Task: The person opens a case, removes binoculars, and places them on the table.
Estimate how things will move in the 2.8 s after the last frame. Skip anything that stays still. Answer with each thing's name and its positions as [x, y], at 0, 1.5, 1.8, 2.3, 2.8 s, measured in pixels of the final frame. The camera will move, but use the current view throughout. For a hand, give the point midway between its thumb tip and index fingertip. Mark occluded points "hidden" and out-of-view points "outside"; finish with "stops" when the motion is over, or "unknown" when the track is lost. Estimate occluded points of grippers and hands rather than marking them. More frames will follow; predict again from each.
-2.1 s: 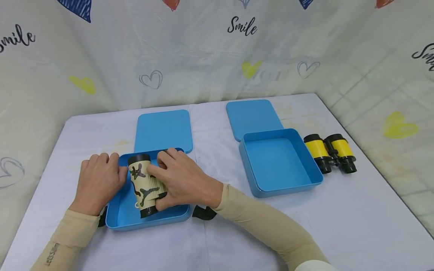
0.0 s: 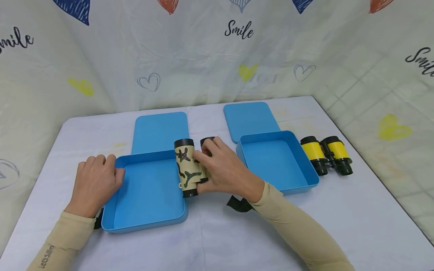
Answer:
camouflage binoculars: [197, 167] [207, 177] stops
right hand: [203, 173] [210, 182] stops

